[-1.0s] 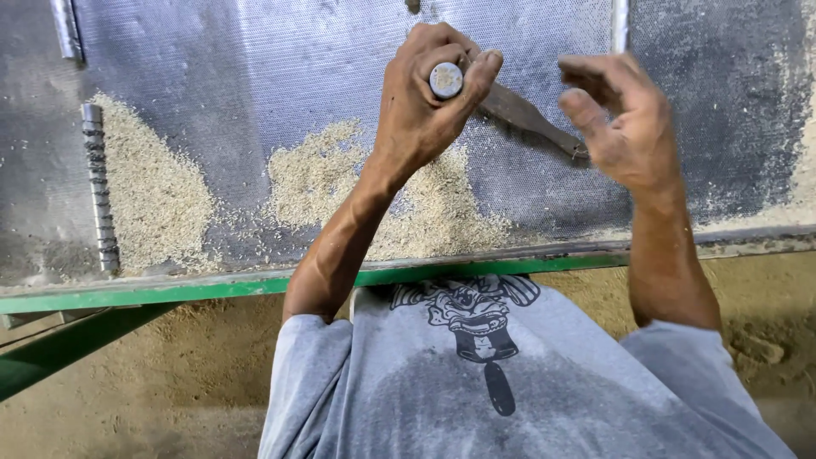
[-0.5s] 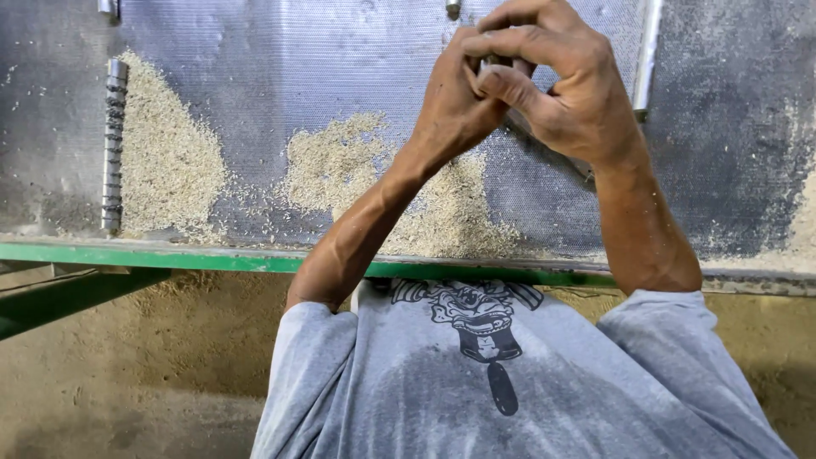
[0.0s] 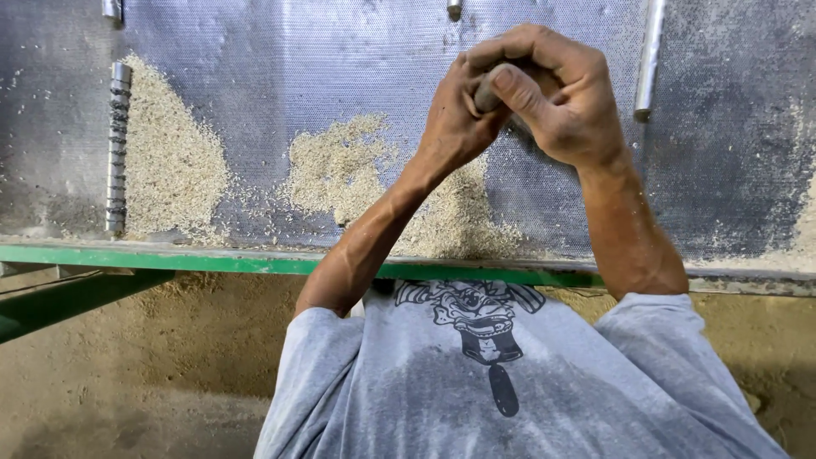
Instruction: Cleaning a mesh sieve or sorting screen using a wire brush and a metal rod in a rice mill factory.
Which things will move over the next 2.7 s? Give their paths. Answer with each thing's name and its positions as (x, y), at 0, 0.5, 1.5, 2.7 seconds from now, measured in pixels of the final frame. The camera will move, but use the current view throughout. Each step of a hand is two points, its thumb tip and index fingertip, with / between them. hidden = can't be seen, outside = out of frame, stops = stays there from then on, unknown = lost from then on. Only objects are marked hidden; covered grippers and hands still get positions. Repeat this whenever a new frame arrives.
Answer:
threaded metal rod: (488, 94) (473, 89) (461, 87) (472, 62)
left hand: (519, 94)/(506, 86) (511, 101)/(485, 45) (501, 72)/(482, 83) outside/(514, 10)
right hand: (499, 87)/(481, 68) (479, 23)/(466, 69) (472, 45)/(471, 61) outside

